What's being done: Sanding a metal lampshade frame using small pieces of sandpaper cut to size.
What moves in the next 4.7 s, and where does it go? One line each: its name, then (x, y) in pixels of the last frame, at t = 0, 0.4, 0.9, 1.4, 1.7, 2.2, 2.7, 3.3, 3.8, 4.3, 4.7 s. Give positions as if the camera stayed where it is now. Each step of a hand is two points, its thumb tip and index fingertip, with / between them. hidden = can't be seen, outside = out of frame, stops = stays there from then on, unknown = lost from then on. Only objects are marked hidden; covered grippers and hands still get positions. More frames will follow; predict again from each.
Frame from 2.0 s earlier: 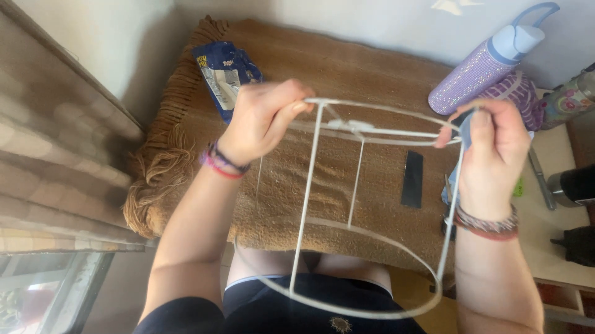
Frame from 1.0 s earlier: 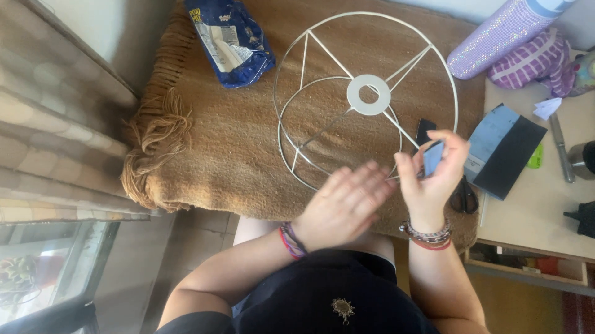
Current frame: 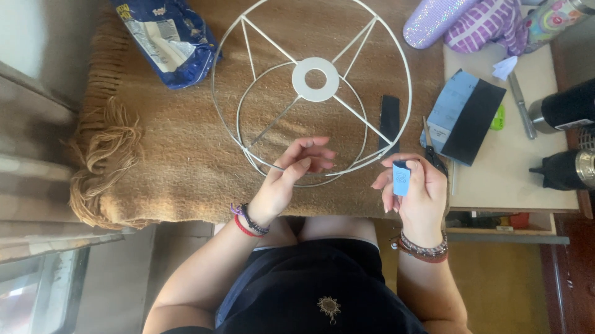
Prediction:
small folded blue-backed sandpaper piece: (401, 178) (375, 187) (351, 207) (360, 158) (365, 160) (325, 163) (357, 159) (356, 159) (325, 169) (362, 180) (358, 176)
left hand: (307, 161)/(326, 141) (366, 213)/(356, 203) (338, 206)/(329, 207) (303, 157)/(313, 185) (301, 154)/(305, 194) (304, 157)/(310, 186) (305, 155)/(305, 194) (305, 155)/(304, 193) (304, 155)/(304, 191) (302, 158)/(305, 197) (314, 176)/(303, 159)
right hand: (412, 164)/(385, 166) (372, 170)/(367, 171) (353, 206)/(344, 194) (353, 170)/(345, 167) (345, 176)/(337, 174) (331, 178)/(322, 177) (356, 173)/(345, 173) (357, 172)/(345, 172) (337, 179)/(326, 178) (356, 174)/(344, 168) (354, 173)/(346, 162)

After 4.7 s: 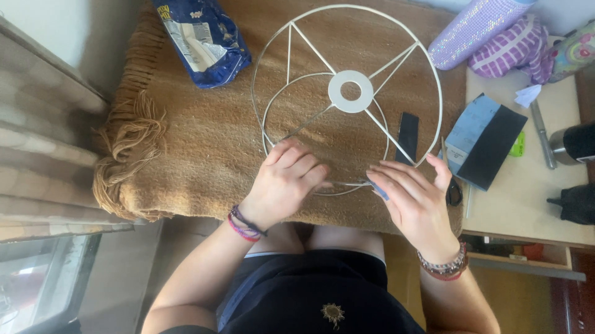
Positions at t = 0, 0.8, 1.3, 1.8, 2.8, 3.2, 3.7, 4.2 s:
white wire lampshade frame: (346, 102) (346, 100) (346, 99) (347, 99) (330, 98) (329, 99) (329, 83) (335, 110)
small folded blue-backed sandpaper piece: (378, 189) (373, 190) (370, 187) (346, 194) (351, 177) (423, 165) (397, 164) (409, 125)
left hand: (336, 185)/(325, 168) (336, 183)/(322, 175) (335, 186)/(321, 176) (338, 184)/(325, 175) (307, 178)/(297, 170) (306, 179)/(294, 169) (335, 163)/(322, 157) (351, 148)/(343, 142)
right hand: (374, 185)/(368, 174) (374, 184)/(365, 174) (367, 184)/(360, 176) (354, 185)/(344, 176) (360, 194)/(343, 184) (439, 180)/(426, 168) (404, 179)/(399, 163) (416, 151)/(413, 128)

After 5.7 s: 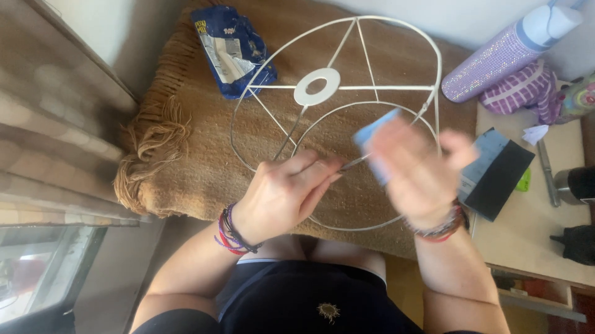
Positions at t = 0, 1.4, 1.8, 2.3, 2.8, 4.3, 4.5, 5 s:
white wire lampshade frame: (337, 121) (338, 127) (337, 124) (341, 130) (339, 127) (392, 155) (384, 162) (384, 175)
small folded blue-backed sandpaper piece: (376, 136) (351, 161) (400, 131) (402, 130) (406, 126) (558, 162) (565, 192) (365, 150)
left hand: (334, 175)/(341, 168) (327, 179)/(335, 176) (324, 182)/(333, 177) (332, 185)/(338, 182) (323, 182)/(333, 177) (284, 118)/(300, 116) (287, 131)/(304, 129) (292, 148)/(307, 140)
right hand: (378, 151)/(367, 151) (397, 142)/(380, 140) (392, 151)/(376, 151) (349, 188)/(334, 190) (406, 140)/(391, 133) (557, 184)/(573, 154) (559, 207)/(581, 193) (379, 165)/(369, 156)

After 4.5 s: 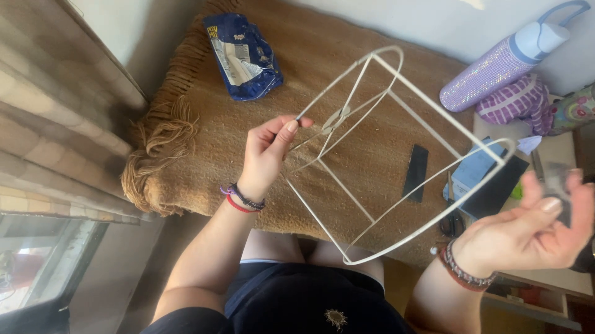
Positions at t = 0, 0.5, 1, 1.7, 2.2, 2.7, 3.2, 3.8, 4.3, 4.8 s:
white wire lampshade frame: (386, 158) (386, 169) (383, 156) (385, 152) (387, 157) (390, 160) (393, 160) (392, 159) (400, 157) (403, 159)
small folded blue-backed sandpaper piece: (556, 186) (368, 145) (306, 115) (324, 92) (342, 88) (355, 82) (368, 75) (341, 93) (373, 71) (355, 84)
left hand: (294, 125)/(311, 124) (299, 141)/(314, 134) (290, 139)/(302, 132) (292, 139)/(304, 129) (300, 137)/(312, 128) (304, 141)/(316, 133) (301, 140)/(314, 131) (295, 137)/(309, 131) (310, 145)/(325, 137) (314, 144)/(323, 148)
right hand: (551, 199)/(571, 187) (382, 160)/(372, 152) (307, 135)/(296, 129) (324, 112)/(314, 107) (335, 110)/(325, 103) (344, 111)/(334, 103) (363, 110)/(351, 94) (332, 114)/(327, 105) (378, 87)/(366, 78) (359, 112)/(345, 98)

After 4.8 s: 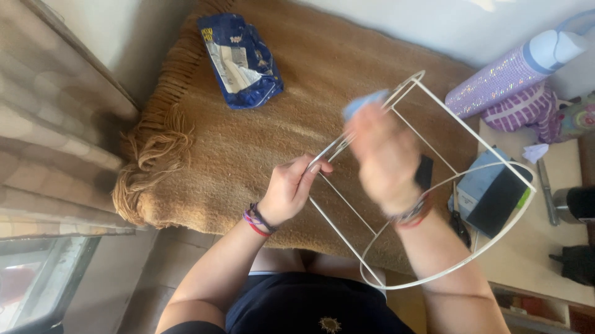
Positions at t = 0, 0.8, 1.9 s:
white wire lampshade frame: (414, 183) (403, 198) (411, 195)
small folded blue-backed sandpaper piece: (364, 105) (396, 128) (356, 167)
left hand: (318, 164)/(327, 167) (315, 166)/(319, 147) (316, 187)/(330, 185)
right hand: (368, 136)/(353, 119) (403, 146)/(396, 129) (362, 179)/(374, 146)

